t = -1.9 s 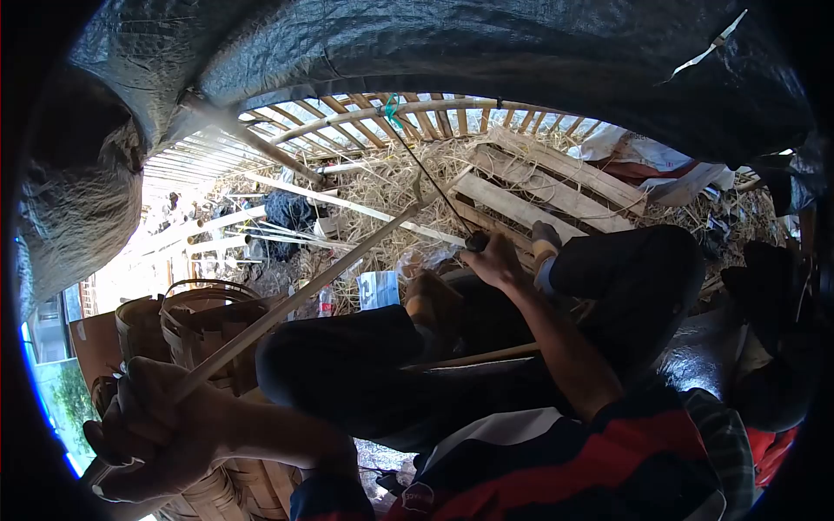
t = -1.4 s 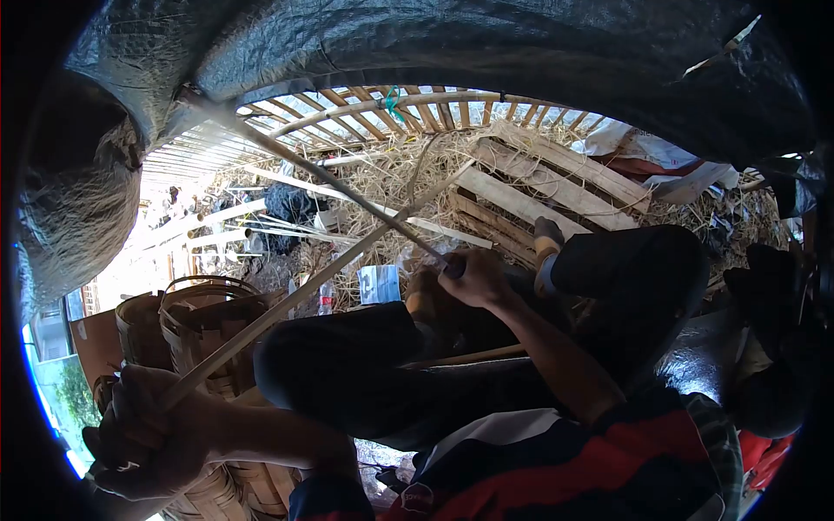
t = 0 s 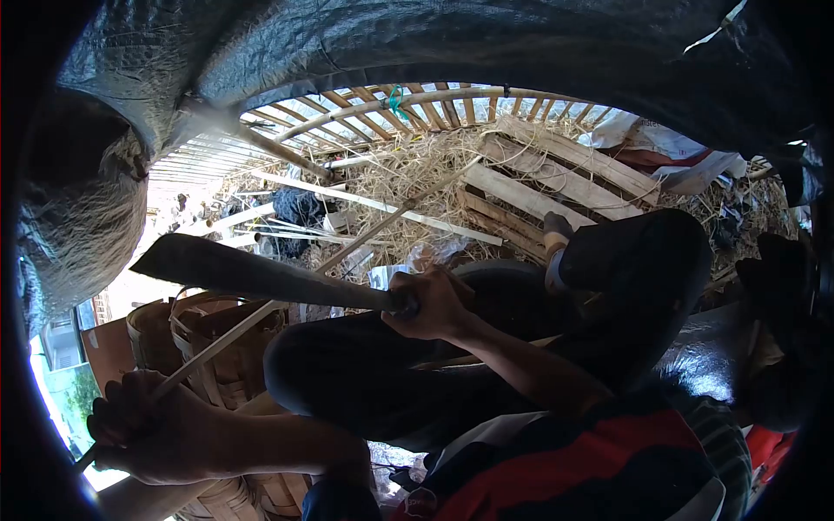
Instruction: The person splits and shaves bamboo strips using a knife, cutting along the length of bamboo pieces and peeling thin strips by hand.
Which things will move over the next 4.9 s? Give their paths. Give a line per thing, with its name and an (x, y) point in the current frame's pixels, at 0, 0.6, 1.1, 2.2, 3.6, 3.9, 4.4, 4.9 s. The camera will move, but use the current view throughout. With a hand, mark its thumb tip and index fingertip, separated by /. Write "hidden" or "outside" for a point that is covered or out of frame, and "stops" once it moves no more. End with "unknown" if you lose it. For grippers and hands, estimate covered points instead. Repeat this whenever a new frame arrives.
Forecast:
long machete knife: (280, 280) (293, 246) (453, 169) (409, 182) (449, 162) (451, 158) (465, 160) (461, 160)
long bamboo strip: (280, 301) (290, 298) (284, 303) (294, 293) (355, 264) (358, 258) (374, 253) (333, 238)
right hand: (398, 296)/(404, 288) (394, 294)/(405, 290) (452, 246)/(458, 254) (441, 255)/(446, 251) (476, 203)/(483, 204) (473, 208)/(480, 208) (475, 207)/(482, 212) (479, 205)/(486, 211)

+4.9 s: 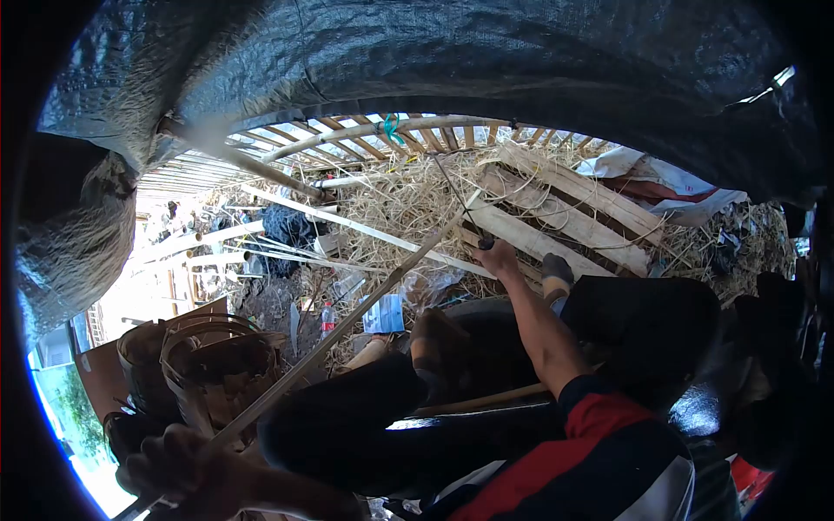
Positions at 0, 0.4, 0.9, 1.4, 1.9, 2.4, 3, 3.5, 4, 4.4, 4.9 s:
long machete knife: (460, 199) (444, 219) (452, 217) (452, 219) (464, 211) (474, 211) (477, 209) (470, 206) (481, 215) (476, 220) (453, 208)
long bamboo strip: (323, 344) (301, 369) (275, 305) (308, 300) (305, 289) (306, 283) (338, 249) (344, 269) (345, 258) (356, 244) (332, 257)
right hand: (477, 250)/(485, 255) (467, 276)/(476, 276) (473, 276)/(482, 274) (480, 269)/(490, 272) (485, 265)/(493, 265) (486, 267)/(496, 270) (486, 264)/(494, 268) (482, 265)/(489, 272) (490, 265)/(500, 270) (487, 267)/(495, 272) (477, 266)/(485, 264)

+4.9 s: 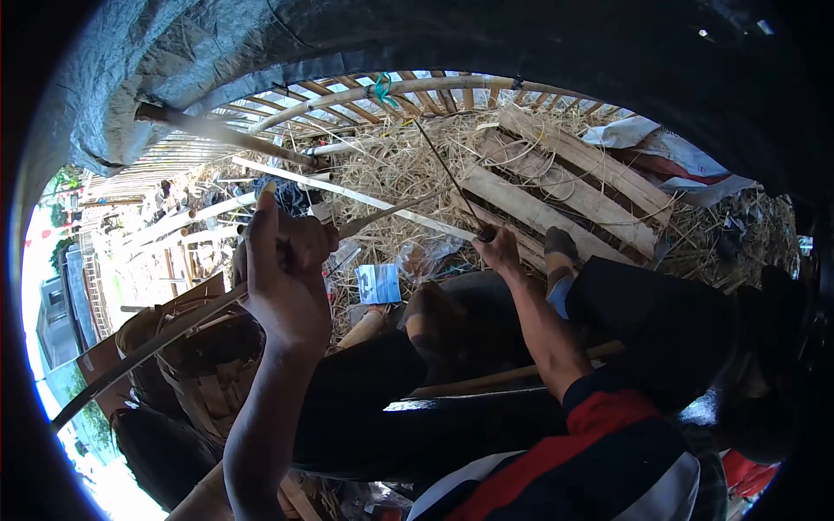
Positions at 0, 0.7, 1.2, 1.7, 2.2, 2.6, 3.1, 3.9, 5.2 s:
long machete knife: (450, 177) (482, 196) (362, 188) (432, 188) (397, 179) (473, 192) (486, 198) (395, 158) (396, 186)
long bamboo strip: (294, 259) (303, 248) (302, 258) (293, 270) (306, 256) (307, 234) (303, 239) (278, 283) (301, 249)
left hand: (254, 202)/(283, 250) (256, 203)/(286, 256) (261, 243)/(282, 296) (268, 255)/(310, 276) (275, 250)/(306, 267) (326, 246)/(314, 197) (283, 229)/(313, 227) (273, 233)/(277, 224) (312, 236)/(298, 195)
right hand: (476, 240)/(484, 237) (498, 245)/(507, 247) (430, 258)/(440, 251) (466, 252)/(476, 252) (453, 247)/(458, 245) (493, 244)/(502, 247) (503, 242)/(516, 244) (444, 258)/(456, 261) (446, 258)/(455, 257)

